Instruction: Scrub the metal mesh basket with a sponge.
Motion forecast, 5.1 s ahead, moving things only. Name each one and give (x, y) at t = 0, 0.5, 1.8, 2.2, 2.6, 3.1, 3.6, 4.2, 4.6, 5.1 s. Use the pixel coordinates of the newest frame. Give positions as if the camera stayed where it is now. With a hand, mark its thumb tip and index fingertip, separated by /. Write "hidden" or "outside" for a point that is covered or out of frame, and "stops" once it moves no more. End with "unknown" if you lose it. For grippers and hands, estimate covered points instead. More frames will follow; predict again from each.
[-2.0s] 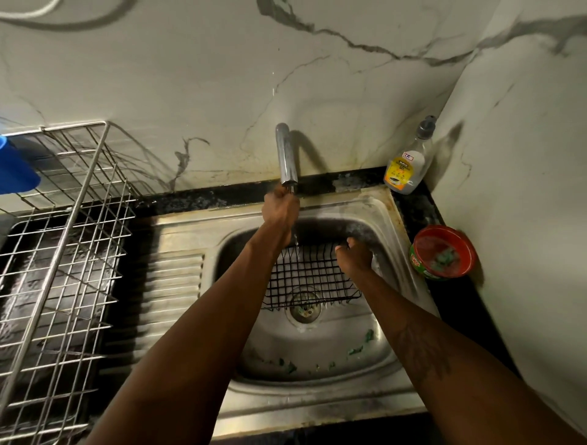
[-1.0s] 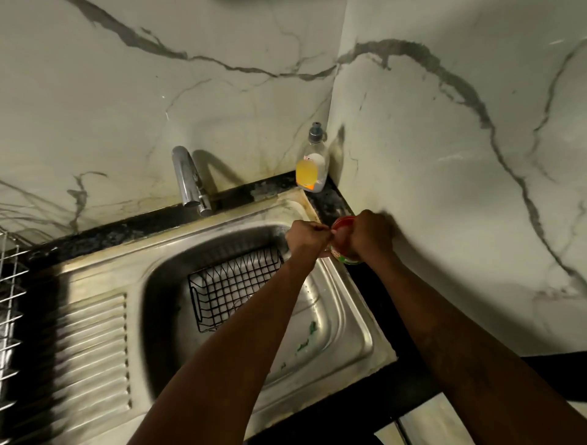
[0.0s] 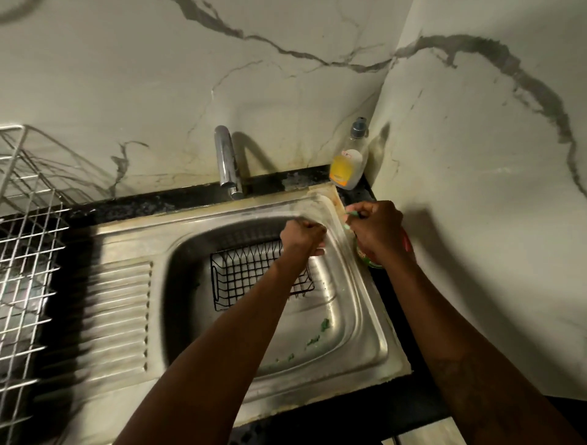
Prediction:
black wire mesh basket: (260, 273) (260, 273) (271, 276) (272, 278) (272, 277) (270, 278) (269, 277) (276, 275) (272, 276) (267, 275)
small green sponge scrubber: (355, 215) (265, 250) (235, 274) (237, 274) (244, 285) (252, 297) (252, 293) hidden hidden hidden
left hand: (322, 232)/(321, 233) (214, 270)/(219, 273) (217, 274)/(223, 278) (219, 274)/(224, 279) (219, 273)/(225, 279) (217, 274)/(223, 279) (215, 273)/(221, 278) (224, 279)/(223, 279) (223, 277)/(227, 281) (216, 278)/(222, 281)
right hand: (346, 219)/(348, 213) (259, 260)/(263, 250) (235, 278)/(232, 282) (240, 279)/(236, 284) (245, 285)/(240, 287) (252, 288)/(244, 291) (249, 305)/(247, 301) (236, 286)/(235, 288) (288, 254)/(286, 254) (273, 270)/(274, 273)

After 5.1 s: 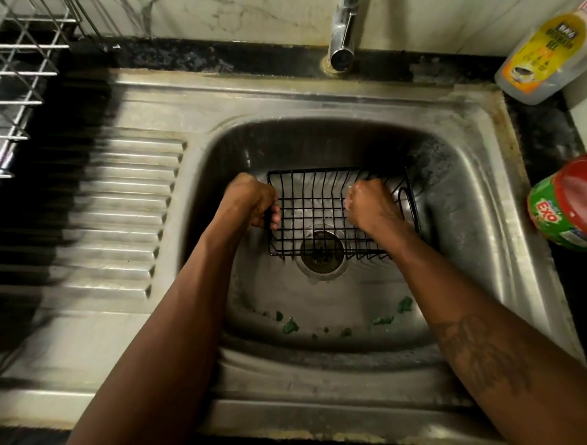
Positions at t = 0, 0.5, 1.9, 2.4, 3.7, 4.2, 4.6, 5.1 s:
small green sponge scrubber: hidden (305, 248) (315, 235) (333, 222) (342, 209) (353, 211) (360, 243) hidden
left hand: (269, 198)/(276, 204) (268, 195)/(277, 200) (266, 192)/(272, 199) (264, 190)/(271, 198) (263, 193)/(266, 201) (261, 191)/(263, 200) (265, 190)/(265, 204) (269, 200)/(272, 210)
right hand: (346, 210)/(348, 214) (318, 240)/(303, 238) (320, 231)/(311, 229) (335, 216)/(330, 212) (347, 213)/(338, 209) (361, 212)/(350, 211) (367, 221)/(362, 223) (369, 238)/(364, 231)

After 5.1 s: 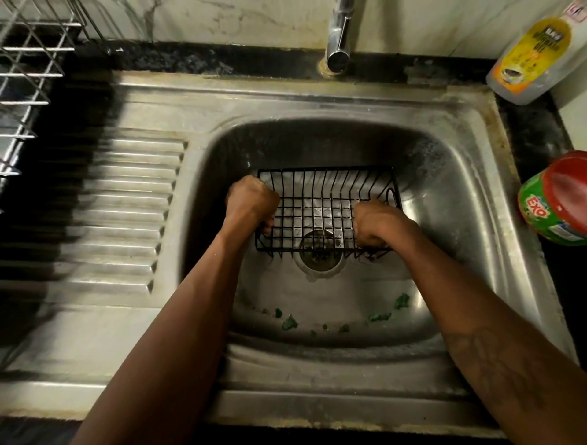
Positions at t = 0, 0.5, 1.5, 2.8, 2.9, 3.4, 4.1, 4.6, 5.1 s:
black wire mesh basket: (328, 212) (343, 212) (353, 213) (353, 211) (355, 212) (351, 210) stops
small green sponge scrubber: hidden hidden (304, 166) (307, 171) (282, 176) (369, 177) (370, 187) (340, 194) (321, 193)
left hand: (267, 199)/(271, 208) (275, 204)/(279, 215) (278, 198)/(284, 212) (279, 194)/(287, 212) (281, 198)/(289, 216) (277, 198)/(286, 211) (281, 196)/(289, 215) (280, 195)/(286, 213) (276, 201)/(282, 211)
right hand: (366, 236)/(362, 229) (304, 208)/(298, 220) (311, 178)/(303, 159) (322, 180)/(309, 169) (291, 181)/(284, 180) (373, 184)/(376, 179) (369, 196)/(365, 193) (354, 194)/(351, 196) (335, 195)/(333, 191)

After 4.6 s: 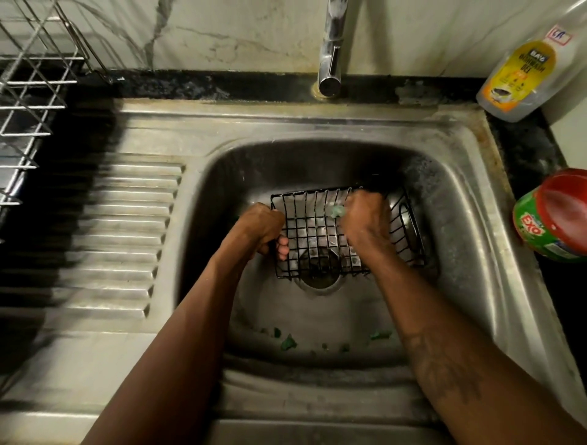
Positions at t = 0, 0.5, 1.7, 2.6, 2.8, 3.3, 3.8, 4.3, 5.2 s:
black wire mesh basket: (347, 232) (348, 233) (321, 259) (352, 253) (345, 254) (346, 251) (349, 250) (352, 251) (354, 252)
small green sponge scrubber: (338, 211) (318, 210) (303, 195) (290, 185) (307, 189) (288, 192) (295, 198) (303, 204) (333, 202)
left hand: (277, 213)/(283, 231) (273, 220)/(280, 229) (304, 214)/(300, 213) (297, 233)/(294, 189) (297, 235)/(295, 195) (297, 235)/(290, 197) (303, 236)/(291, 206) (303, 236)/(296, 200) (305, 243)/(299, 206)
right hand: (351, 211)/(349, 213) (332, 212)/(330, 209) (312, 197)/(303, 193) (287, 188)/(289, 192) (307, 181)/(305, 189) (294, 181)/(295, 192) (303, 199)/(298, 207) (305, 200)/(304, 201) (337, 202)/(337, 198)

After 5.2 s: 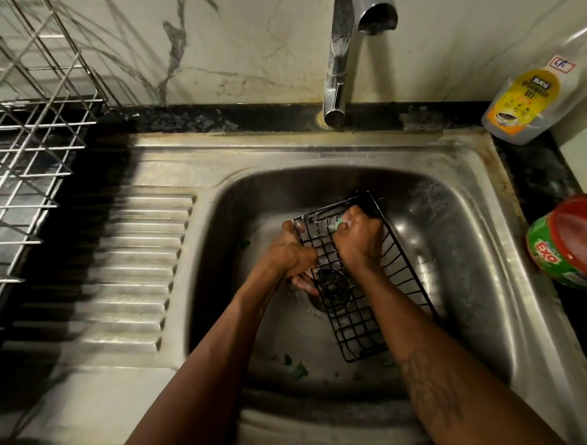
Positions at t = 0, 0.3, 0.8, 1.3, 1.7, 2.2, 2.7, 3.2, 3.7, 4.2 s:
black wire mesh basket: (363, 277) (360, 277) (357, 287) (364, 287) (370, 263) (362, 251) stops
small green sponge scrubber: (340, 225) (332, 229) (317, 237) (313, 222) (305, 218) (306, 216) (288, 220) (397, 211) (389, 207) (318, 227)
left hand: (314, 269)/(307, 231) (309, 266)/(301, 230) (299, 238)/(285, 245) (302, 237)/(297, 233) (292, 247)/(290, 255) (289, 249)/(291, 253) (293, 254)/(292, 257) (295, 257)/(293, 258) (294, 256)/(291, 255) (297, 257)/(296, 259)
right hand: (344, 225)/(345, 221) (314, 236)/(314, 235) (322, 245)/(321, 233) (314, 223)/(309, 212) (324, 217)/(314, 205) (320, 225)/(307, 216) (299, 219)/(294, 221) (404, 217)/(401, 203) (382, 215)/(389, 201) (324, 230)/(322, 218)

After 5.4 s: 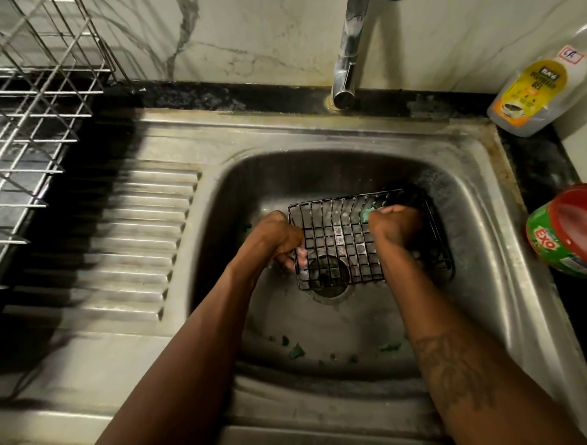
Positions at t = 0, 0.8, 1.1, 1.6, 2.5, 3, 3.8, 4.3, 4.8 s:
black wire mesh basket: (363, 239) (358, 240) (352, 238) (332, 271) (350, 269) (358, 265) (367, 263) stops
small green sponge scrubber: (368, 215) (360, 214) (348, 207) (320, 218) (302, 199) (319, 194) (343, 203) (314, 211) (315, 214)
left hand: (298, 245)/(294, 240) (292, 237)/(286, 240) (308, 204)/(309, 192) (309, 218)/(306, 218) (295, 218)/(297, 225) (310, 224)/(298, 227) (304, 233)/(305, 233) (310, 222)/(303, 225) (304, 229)/(301, 231)
right hand: (376, 216)/(376, 214) (364, 220)/(363, 210) (347, 218)/(349, 205) (322, 222)/(319, 212) (315, 200)/(308, 193) (326, 201)/(319, 198) (341, 207)/(342, 199) (316, 213)/(315, 207) (314, 212)/(317, 208)

